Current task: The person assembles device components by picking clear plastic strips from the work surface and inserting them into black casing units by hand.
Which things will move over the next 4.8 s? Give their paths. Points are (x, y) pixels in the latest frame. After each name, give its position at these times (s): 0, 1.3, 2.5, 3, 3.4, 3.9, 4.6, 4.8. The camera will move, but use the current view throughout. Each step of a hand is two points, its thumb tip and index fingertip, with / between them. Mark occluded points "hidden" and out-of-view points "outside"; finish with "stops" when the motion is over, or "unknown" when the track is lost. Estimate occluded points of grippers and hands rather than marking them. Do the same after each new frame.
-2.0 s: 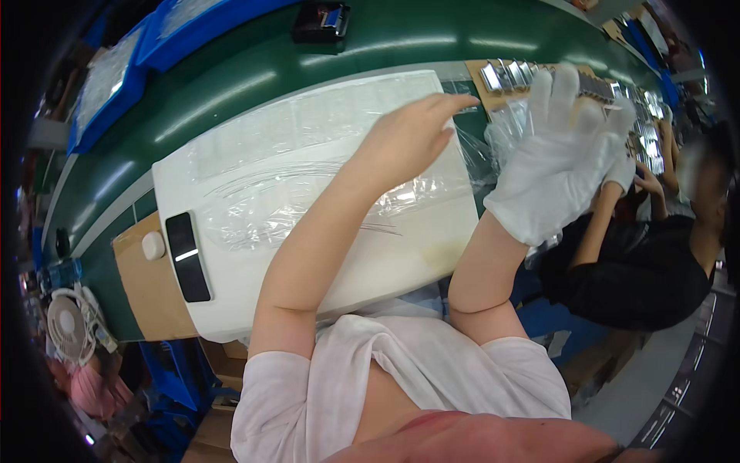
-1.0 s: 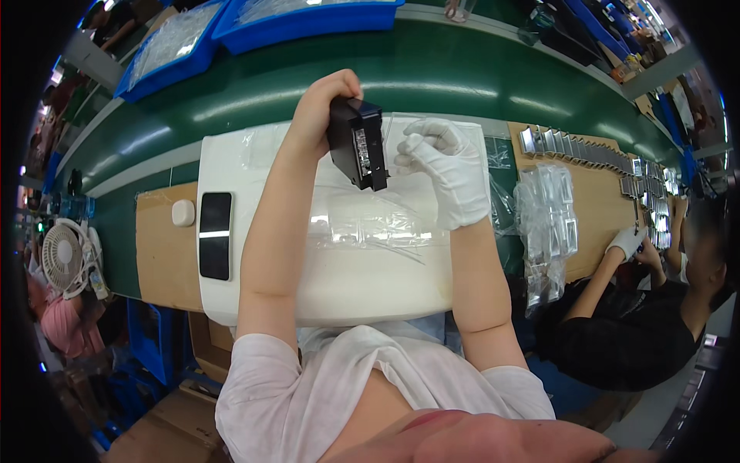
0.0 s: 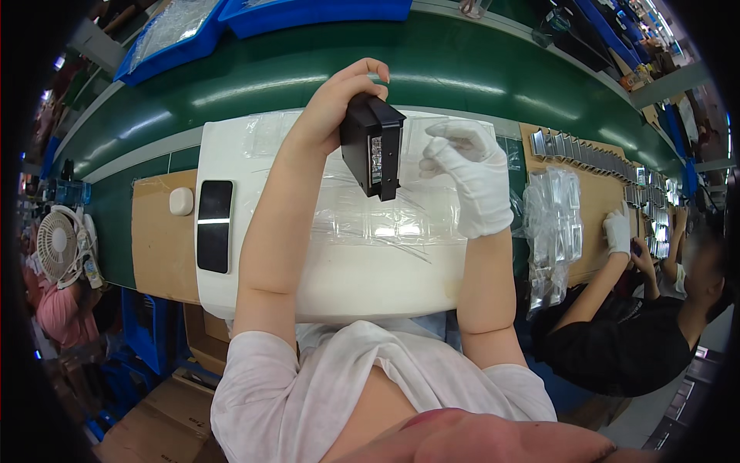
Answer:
black casing unit: (371, 146) (120, 128) stops
left hand: (377, 89)/(387, 82) (286, 158)/(278, 146) (302, 168)/(298, 170) (306, 164)/(310, 154) (302, 166)/(307, 153) (303, 168)/(308, 153) stops
right hand: (428, 150)/(431, 132) (392, 171)/(390, 159) (319, 217)/(313, 172) (324, 217)/(318, 169) (326, 217)/(313, 168) (329, 218)/(315, 170) (328, 219)/(314, 177) (324, 215)/(312, 180)

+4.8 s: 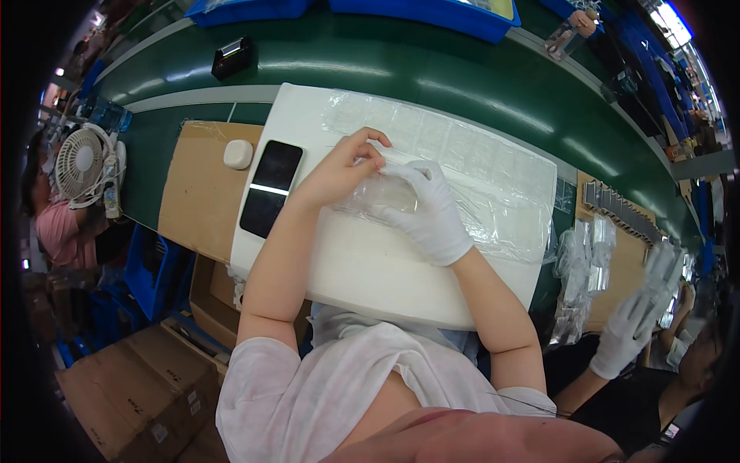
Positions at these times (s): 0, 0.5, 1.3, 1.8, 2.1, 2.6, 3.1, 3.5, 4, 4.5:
left hand: (375, 163)/(386, 148) (378, 169)/(395, 154) (375, 172)/(390, 164) (349, 148)/(360, 138) (334, 128)/(339, 112) (335, 438)/(565, 317) (352, 434)/(513, 409) (372, 428)/(541, 392) (354, 433)/(519, 403) (363, 447)/(523, 412)
right hand: (386, 209)/(385, 172) (381, 213)/(378, 195) (368, 242)/(360, 236) (422, 223)/(420, 216) (447, 179)/(440, 183) (462, 179)/(454, 179) (460, 179)/(454, 183) (460, 183)/(455, 187) (450, 183)/(446, 187) (446, 185)/(441, 189)

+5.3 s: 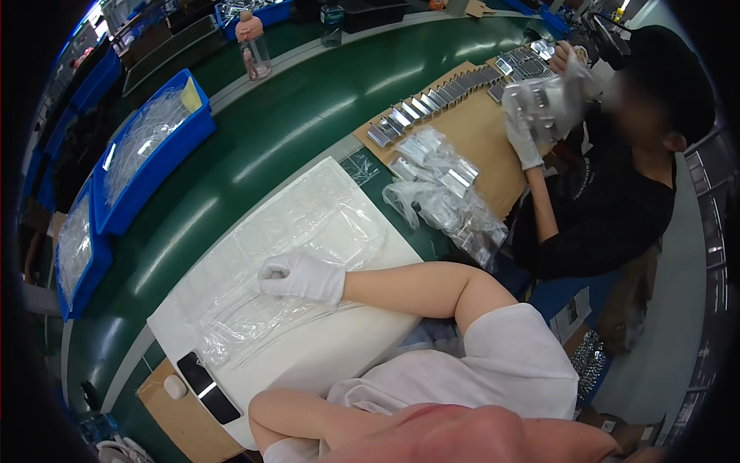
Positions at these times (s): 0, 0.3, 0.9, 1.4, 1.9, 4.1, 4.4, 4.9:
left hand: outside outside outside outside outside (410, 411)/(431, 404) (408, 409)/(429, 399) (410, 411)/(431, 398)

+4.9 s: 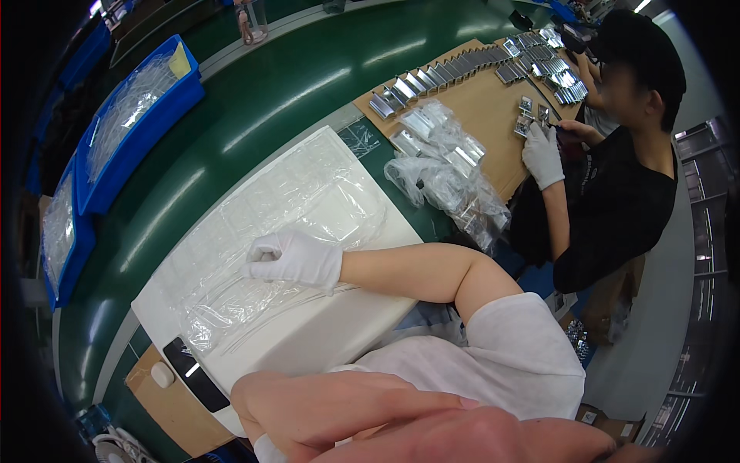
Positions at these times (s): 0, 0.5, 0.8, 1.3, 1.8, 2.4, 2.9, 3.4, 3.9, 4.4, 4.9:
left hand: (426, 425)/(447, 408) (434, 432)/(456, 410) (440, 445)/(465, 421) outside/(486, 369) (455, 314)/(475, 308) (445, 309)/(473, 301) (438, 301)/(467, 296) (446, 299)/(468, 295) stops

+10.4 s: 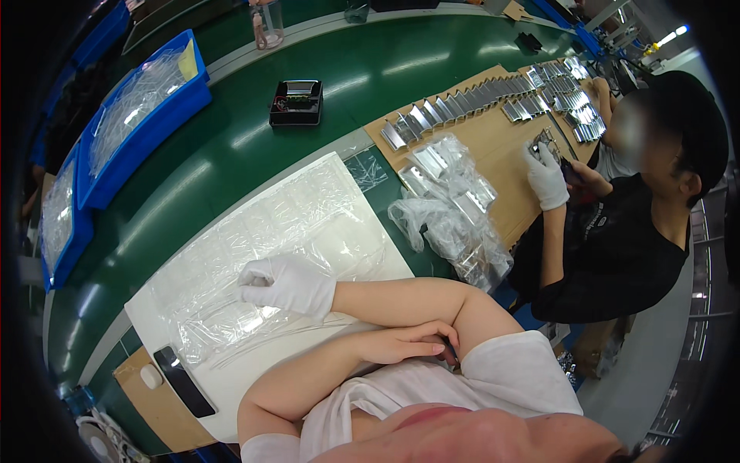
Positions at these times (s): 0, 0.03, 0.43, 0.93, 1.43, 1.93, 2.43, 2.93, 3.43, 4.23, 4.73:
black casing unit: (296, 103) (296, 103) (296, 103) (296, 103) (227, 136) (249, 238) (256, 236) (244, 209) (206, 180) stops
clear plastic piece: hidden hidden hidden (314, 155) (308, 155) (275, 227) (276, 228) hidden hidden hidden hidden
left hand: (440, 349)/(457, 346) (440, 349)/(457, 346) (442, 348)/(456, 347) (223, 221)/(224, 207) (230, 152)/(226, 147) (205, 178)/(233, 196) (214, 176)/(240, 196) (190, 178)/(221, 182) (249, 176)/(230, 147) (299, 195)/(297, 187) (261, 182)/(253, 165)
right hand: (246, 297)/(247, 296) (246, 297)/(247, 295) (242, 298)/(244, 298) (316, 172)/(308, 170) (317, 162)/(307, 165) (281, 207)/(284, 218) (282, 204)/(288, 215) (291, 195)/(272, 191) (330, 151)/(261, 176) (321, 159)/(262, 180) (312, 161)/(256, 176)

